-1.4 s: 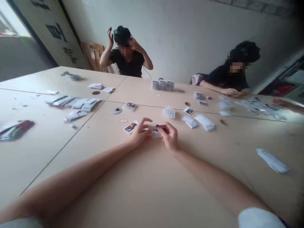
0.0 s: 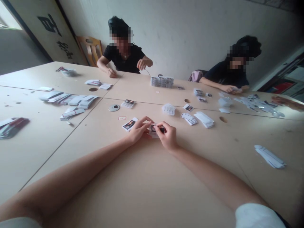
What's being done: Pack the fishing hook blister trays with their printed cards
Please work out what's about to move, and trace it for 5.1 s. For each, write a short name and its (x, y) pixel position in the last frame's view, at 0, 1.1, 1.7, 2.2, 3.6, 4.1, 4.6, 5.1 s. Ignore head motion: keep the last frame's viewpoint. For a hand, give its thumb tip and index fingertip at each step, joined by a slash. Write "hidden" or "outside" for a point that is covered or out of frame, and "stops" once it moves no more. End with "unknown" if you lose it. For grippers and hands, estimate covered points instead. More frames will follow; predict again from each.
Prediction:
left hand: (153, 122)/(152, 125) (154, 124)/(153, 124) (155, 125)/(153, 125) (155, 125)/(152, 125) (156, 127)/(153, 126) (155, 128)/(152, 128) (152, 128)/(152, 129) (153, 123)/(151, 125)
right hand: (155, 126)/(155, 129) (156, 126)/(156, 129) (156, 126)/(156, 129) (156, 126)/(156, 129) (156, 126)/(157, 129) (156, 127)/(156, 128) (154, 125)/(156, 127) (158, 122)/(161, 124)

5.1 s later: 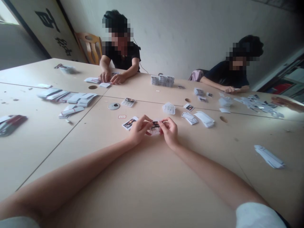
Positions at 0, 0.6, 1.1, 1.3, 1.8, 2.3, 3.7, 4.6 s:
left hand: (154, 122)/(151, 124) (155, 122)/(151, 124) (155, 122)/(150, 125) (155, 123)/(151, 125) (154, 124)/(151, 126) (154, 124)/(151, 126) (152, 122)/(150, 123) (155, 131)/(155, 122)

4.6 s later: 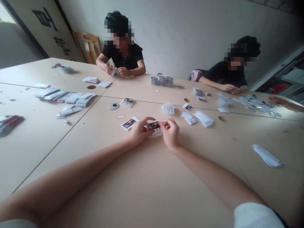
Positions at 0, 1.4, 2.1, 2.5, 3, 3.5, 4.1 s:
clear plastic blister tray: (155, 132) (153, 131) (153, 129) (151, 127) (149, 124) (149, 123) (148, 122)
left hand: (154, 131)/(154, 122) (152, 132)/(152, 123) (152, 131)/(151, 122) (152, 130)/(150, 122) (150, 129)/(149, 121) (148, 128)/(149, 119) (146, 127)/(149, 118)
right hand: (160, 122)/(160, 124) (160, 122)/(160, 125) (159, 123)/(159, 126) (158, 123)/(157, 126) (157, 124)/(156, 128) (157, 126)/(156, 129) (157, 127)/(154, 130)

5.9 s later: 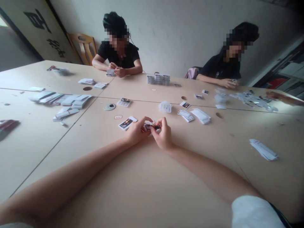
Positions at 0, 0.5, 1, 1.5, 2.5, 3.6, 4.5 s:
right hand: (151, 127)/(157, 126) (151, 128)/(157, 127) (151, 127)/(158, 125) (152, 124)/(158, 123) (155, 121)/(159, 119) (157, 120)/(158, 123) (158, 119)/(158, 123)

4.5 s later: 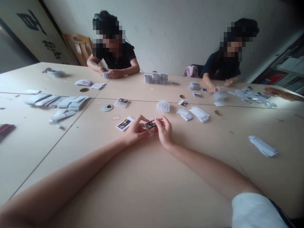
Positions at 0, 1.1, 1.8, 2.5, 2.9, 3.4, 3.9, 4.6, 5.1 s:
left hand: (152, 132)/(147, 123) (148, 123)/(146, 124) stops

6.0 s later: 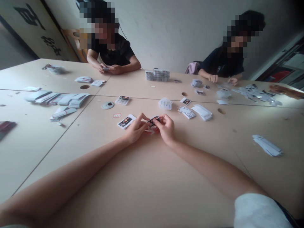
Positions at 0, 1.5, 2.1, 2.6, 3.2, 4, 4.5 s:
clear plastic blister tray: (153, 128) hidden hidden hidden (123, 60) (145, 62) hidden
black printed card: (153, 121) hidden hidden hidden (129, 35) (149, 22) hidden

